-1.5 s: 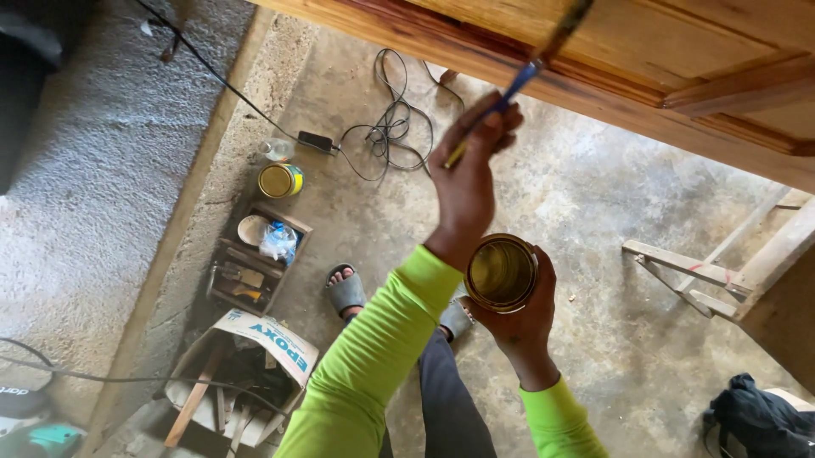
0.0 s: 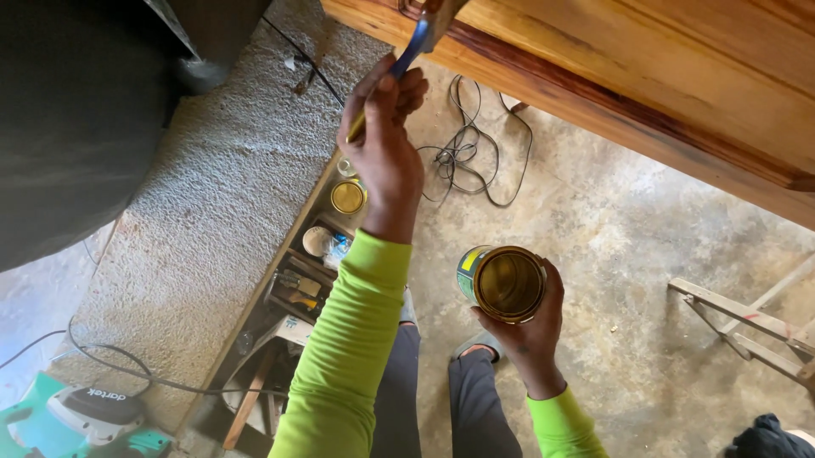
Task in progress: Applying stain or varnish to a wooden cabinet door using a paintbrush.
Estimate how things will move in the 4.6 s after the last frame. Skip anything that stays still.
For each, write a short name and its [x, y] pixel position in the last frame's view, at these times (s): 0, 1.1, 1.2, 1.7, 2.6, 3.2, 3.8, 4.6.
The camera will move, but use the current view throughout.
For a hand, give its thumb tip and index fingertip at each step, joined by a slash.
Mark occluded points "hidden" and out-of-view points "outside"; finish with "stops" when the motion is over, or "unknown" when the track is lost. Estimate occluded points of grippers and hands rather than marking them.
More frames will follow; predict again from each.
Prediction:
blue and yellow paintbrush: [407, 57] [436, 56] [447, 53] [431, 52] [427, 54] [510, 103] [750, 210] [777, 226]
open varnish can: [504, 282] [484, 284] [483, 284] [483, 287] [489, 293] [520, 314] [602, 375] [625, 395]
left hand: [382, 84]/[392, 61] [450, 98]/[436, 65] [454, 94]/[442, 62] [431, 91]/[426, 62] [406, 98]/[409, 78] [498, 143]/[502, 124] [715, 246]/[715, 224] [754, 265]/[748, 241]
right hand: [475, 308]/[542, 260] [454, 310]/[525, 261] [452, 309]/[525, 261] [453, 312]/[524, 264] [460, 319]/[530, 273] [491, 338]/[563, 297] [561, 385]/[630, 353] [588, 409]/[656, 375]

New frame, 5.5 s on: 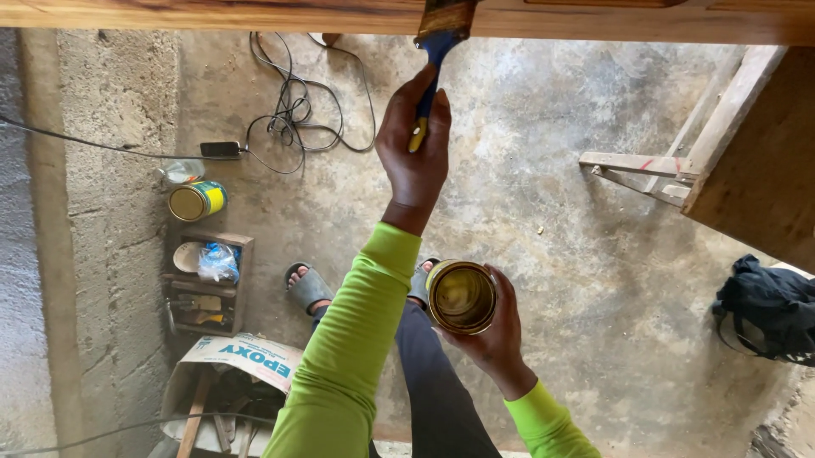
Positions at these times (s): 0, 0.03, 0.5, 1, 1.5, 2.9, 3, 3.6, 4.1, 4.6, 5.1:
blue and yellow paintbrush: [436, 57] [433, 56] [397, 72] [414, 51] [456, 57] [409, 59] [417, 60] [427, 30] [429, 13] [420, 75] [378, 179]
open varnish can: [461, 296] [461, 297] [458, 294] [458, 294] [458, 293] [456, 291] [456, 292] [449, 296] [447, 295] [447, 297] [444, 285]
left hand: [442, 94]/[430, 67] [438, 95]/[426, 67] [411, 114]/[394, 92] [430, 91]/[421, 64] [469, 97]/[469, 68] [393, 91]/[396, 70] [415, 81]/[424, 58] [420, 52]/[428, 29] [399, 53]/[398, 26] [403, 110]/[396, 91] [350, 215]/[347, 191]
right hand: [436, 324]/[492, 268] [436, 324]/[492, 268] [433, 321]/[490, 264] [433, 321]/[490, 266] [433, 322]/[490, 265] [431, 321]/[487, 262] [430, 322]/[487, 264] [426, 328]/[483, 266] [427, 328]/[481, 265] [425, 330]/[480, 267] [420, 314]/[476, 255]

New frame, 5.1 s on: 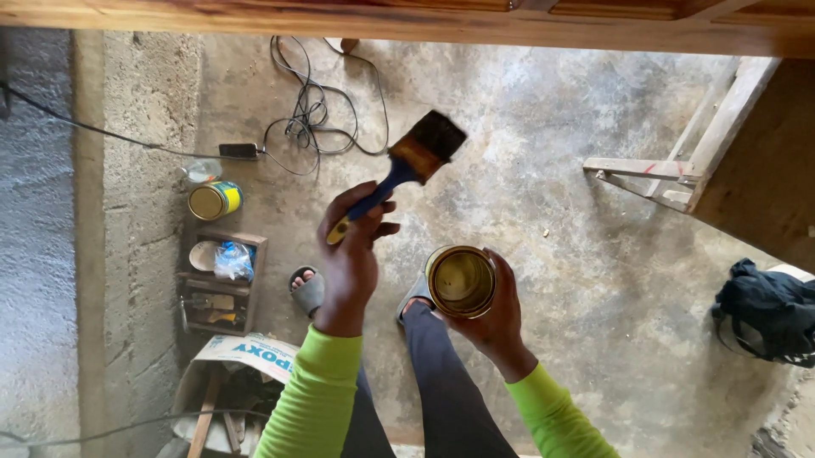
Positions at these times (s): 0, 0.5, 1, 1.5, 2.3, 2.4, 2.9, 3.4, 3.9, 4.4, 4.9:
blue and yellow paintbrush: [399, 174] [442, 43] [456, 19] [463, 19] [478, 10] [506, 1] outside outside outside outside outside
open varnish can: [461, 281] [459, 271] [460, 265] [461, 269] [457, 266] [455, 266] [444, 261] [418, 267] [390, 273] [375, 276] [360, 271]
left hand: [371, 209]/[368, 186] [460, 47]/[465, 30] [452, 38]/[452, 12] [460, 49]/[449, 28] [465, 47]/[458, 26] [491, 32]/[492, 13] outside outside outside outside outside
right hand: [437, 310]/[492, 251] [434, 299]/[492, 247] [435, 293]/[495, 244] [436, 295]/[493, 245] [431, 291]/[489, 242] [427, 291]/[486, 242] [424, 289]/[476, 238] [402, 294]/[448, 241] [380, 286]/[410, 244] [369, 288]/[394, 243] [365, 281]/[380, 240]

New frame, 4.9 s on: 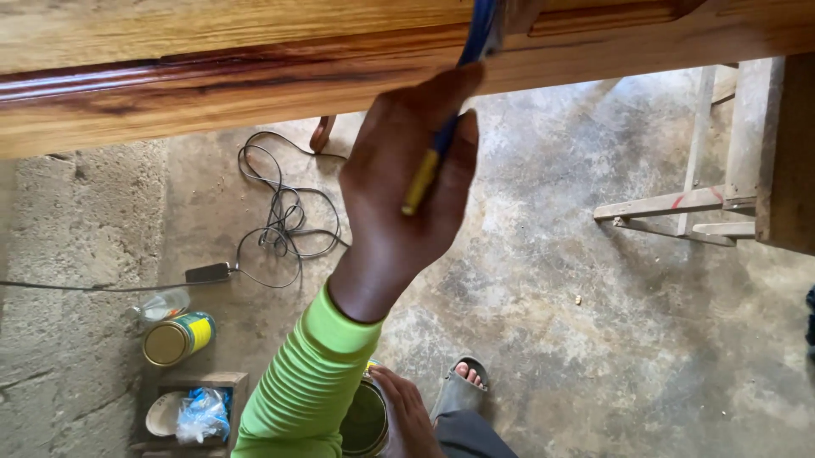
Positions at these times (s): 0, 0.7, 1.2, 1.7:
blue and yellow paintbrush: [474, 51] [475, 53] [470, 87] [510, 59]
left hand: [469, 119]/[467, 84] [463, 110]/[472, 68] [459, 153]/[466, 120] [499, 132]/[523, 116]
right hand: [371, 423]/[380, 370] [353, 451]/[378, 373] [352, 447]/[378, 374] outside/[379, 377]

